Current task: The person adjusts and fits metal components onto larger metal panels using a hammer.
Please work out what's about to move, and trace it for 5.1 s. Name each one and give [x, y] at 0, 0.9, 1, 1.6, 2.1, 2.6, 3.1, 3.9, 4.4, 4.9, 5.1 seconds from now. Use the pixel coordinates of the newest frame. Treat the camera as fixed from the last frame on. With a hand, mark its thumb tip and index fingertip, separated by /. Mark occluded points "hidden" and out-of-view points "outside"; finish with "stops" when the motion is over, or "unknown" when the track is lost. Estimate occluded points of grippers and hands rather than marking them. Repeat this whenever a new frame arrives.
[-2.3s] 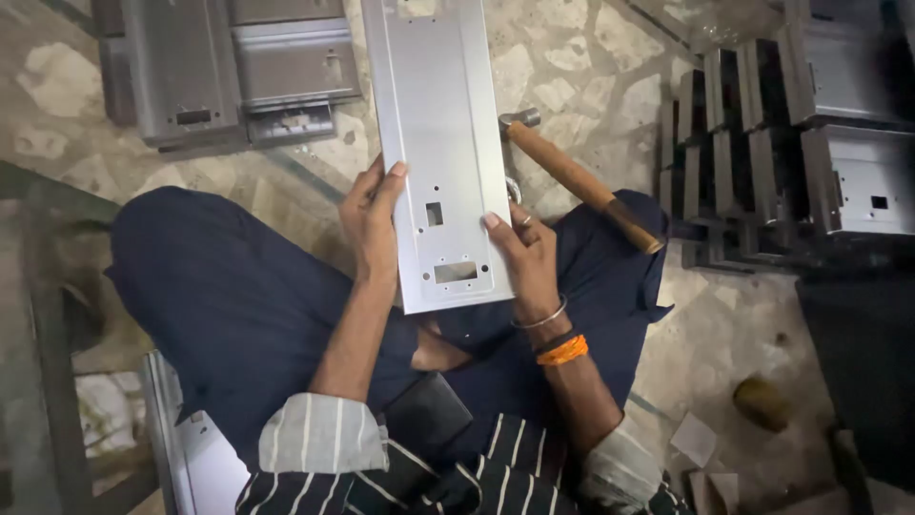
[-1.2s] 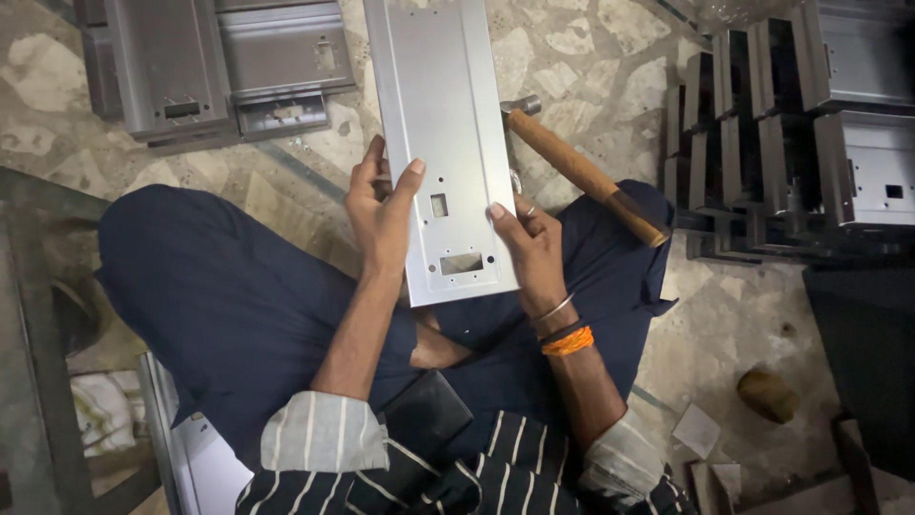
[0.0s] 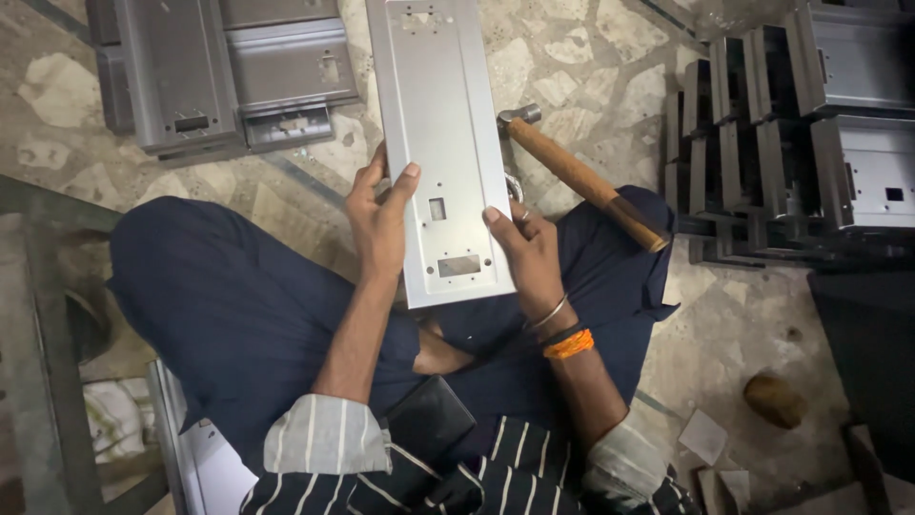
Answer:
silver metal panel with cutouts: [443, 146] [450, 146] [449, 146] [445, 144] [454, 148] stops
wooden-handled hammer: [575, 175] [586, 170] [585, 158] [527, 210] [534, 204] [553, 209] [521, 196] [604, 159] [648, 158] [645, 189] [711, 216]
left hand: [414, 169]/[391, 140] [413, 164]/[397, 139] [414, 165]/[400, 141] [419, 163]/[404, 139] [424, 164]/[405, 137] stops
right hand: [490, 215]/[481, 205] [565, 161]/[565, 146] [571, 149]/[576, 135] [531, 252]/[549, 223] [526, 247]/[547, 219] [547, 263]/[571, 232] [515, 238]/[537, 226] [564, 196]/[584, 203] [592, 204]/[619, 184] [596, 251]/[619, 218] [571, 270]/[591, 251]

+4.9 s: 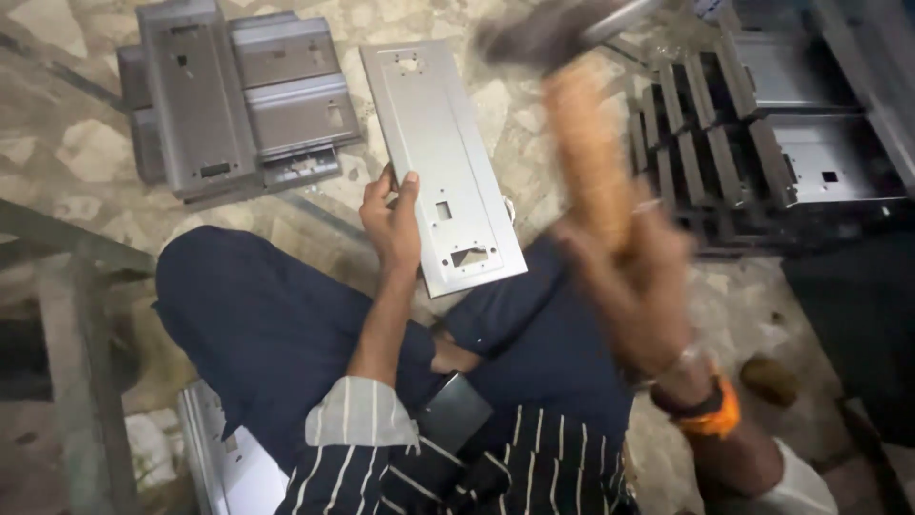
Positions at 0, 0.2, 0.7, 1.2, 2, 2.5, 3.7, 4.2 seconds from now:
silver metal panel with cutouts: [440, 164] [440, 165] [431, 166] [434, 169] [438, 155] [296, 105] [305, 34] [296, 30]
wooden-handled hammer: [595, 172] [655, 190] [494, 249] [533, 155] [584, 189] stops
left hand: [414, 179]/[398, 160] [416, 180]/[394, 164] [407, 182]/[395, 167] [405, 183]/[390, 168] [399, 176]/[397, 163] [336, 119]/[373, 101] [259, 163]/[287, 142] [272, 147]/[283, 139]
right hand: [561, 229]/[579, 201] [545, 252]/[562, 235] [495, 285]/[523, 273] [524, 177]/[536, 160] [477, 151]/[470, 151] [339, 238]/[328, 177] [317, 142]/[302, 133] [299, 151]/[290, 143]

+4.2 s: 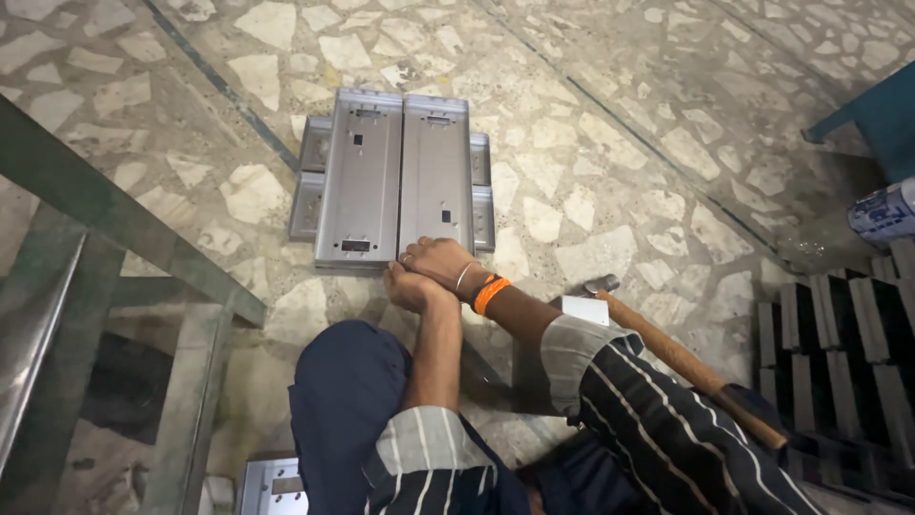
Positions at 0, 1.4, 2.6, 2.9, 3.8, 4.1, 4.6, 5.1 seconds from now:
silver metal panel with cutouts: [436, 177] [626, 299] stops
left hand: [391, 263]/[399, 257] [498, 338]/[487, 332] [499, 344]/[486, 334] [497, 343]/[485, 335] [487, 353]/[484, 345] stops
right hand: [415, 271]/[407, 263] [600, 377]/[606, 360] [589, 377]/[588, 371] [596, 378]/[592, 370] [631, 409]/[632, 407] [616, 428]/[603, 417] [601, 415]/[605, 393] [608, 423]/[614, 416]

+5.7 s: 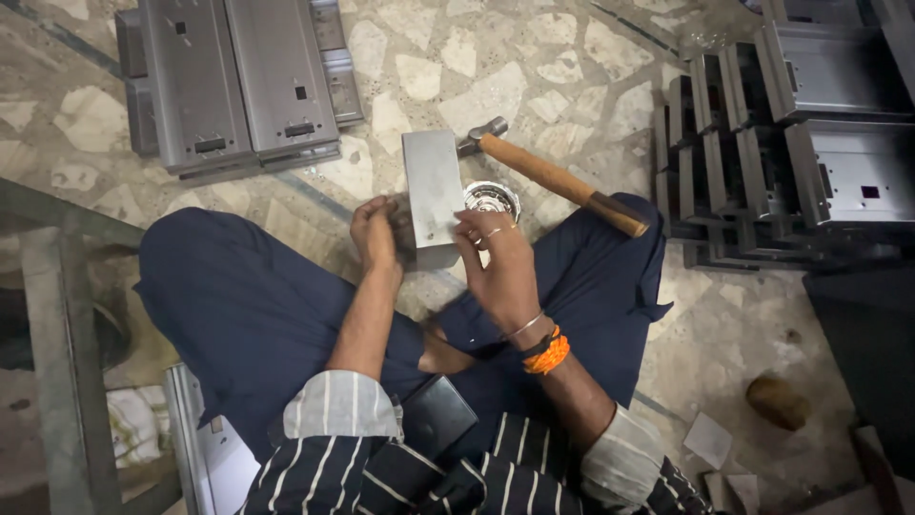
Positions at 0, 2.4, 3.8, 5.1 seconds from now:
silver metal panel with cutouts: hidden hidden outside [648, 274]
left hand: [387, 206]/[384, 198] [379, 206]/[376, 200] [720, 252]/[717, 239] [586, 306]/[596, 295]
right hand: [457, 239]/[459, 219] outside [875, 180]/outside [644, 262]/[608, 244]

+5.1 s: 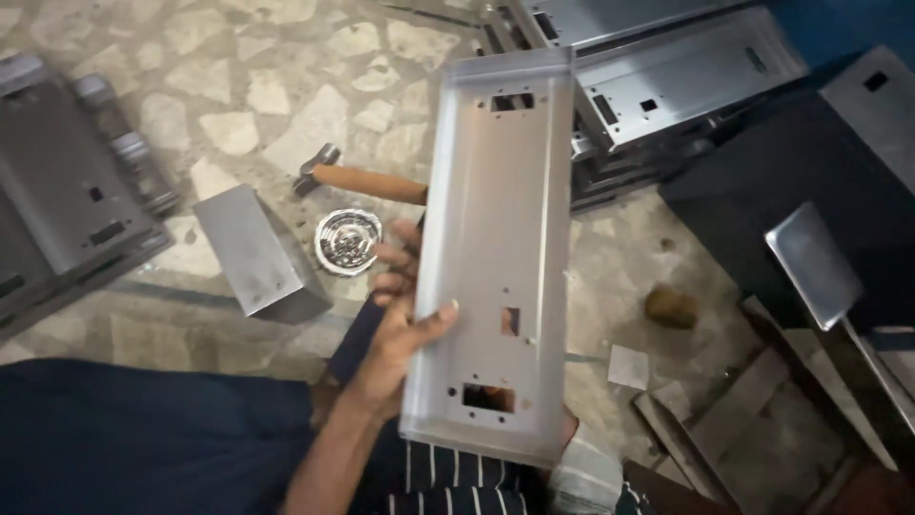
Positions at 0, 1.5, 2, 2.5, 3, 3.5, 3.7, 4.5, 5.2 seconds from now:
wooden-handled hammer: [393, 187] [393, 187] [393, 187] [393, 187] [383, 173] [348, 177] [345, 288] [318, 301] [365, 201]
silver metal panel with cutouts: [493, 257] [168, 156] [166, 159] [170, 160] [179, 148] [190, 154] [193, 151] [202, 149] [202, 144]
left hand: [439, 310]/[454, 291] [165, 197]/[126, 161] [163, 198]/[123, 163] [168, 198]/[121, 159] [192, 205]/[152, 167] [203, 203]/[172, 173] [210, 203]/[180, 173] [214, 197]/[185, 169] [217, 192]/[191, 165]
right hand: [491, 244]/[457, 235] [271, 242]/[276, 199] [266, 242]/[271, 197] [268, 240]/[271, 198] [348, 173]/[350, 140] [338, 209]/[347, 179] [345, 316]/[368, 288] [322, 335]/[345, 303] [330, 264]/[358, 238]

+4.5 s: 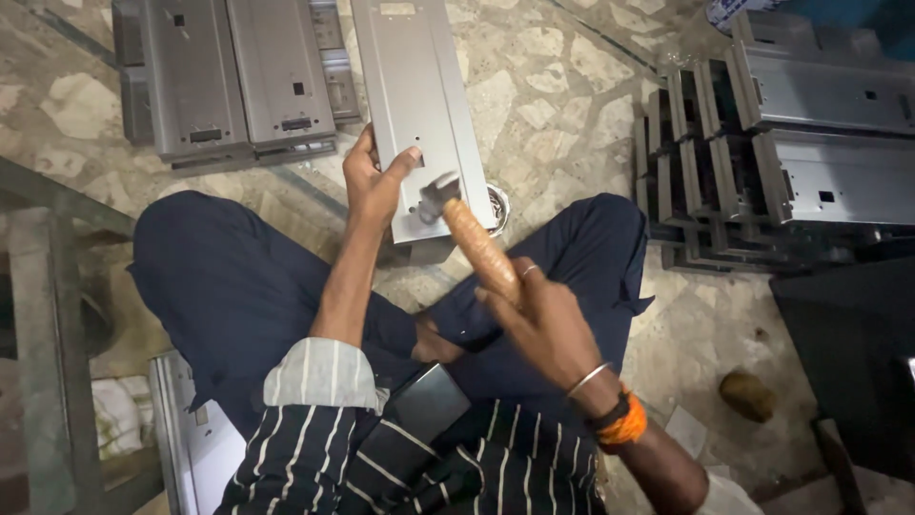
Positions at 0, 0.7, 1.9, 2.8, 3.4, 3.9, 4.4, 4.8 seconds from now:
wooden-handled hammer: [489, 265] [581, 189] [652, 210] [555, 196] [546, 192] stops
silver metal panel with cutouts: [420, 112] [421, 108] [430, 115] [431, 109] [297, 138] [337, 133] stops
left hand: [414, 154]/[399, 124] [416, 150]/[404, 122] [423, 150]/[406, 120] [428, 156]/[402, 118] [332, 163]/[363, 133] [329, 166]/[382, 138] stops
right hand: [486, 294]/[510, 275] [538, 232]/[562, 219] [569, 236]/[582, 212] [517, 183]/[526, 165] [486, 190]/[489, 190] [466, 218]/[467, 202] [463, 225]/[465, 197] [467, 214]/[470, 205]

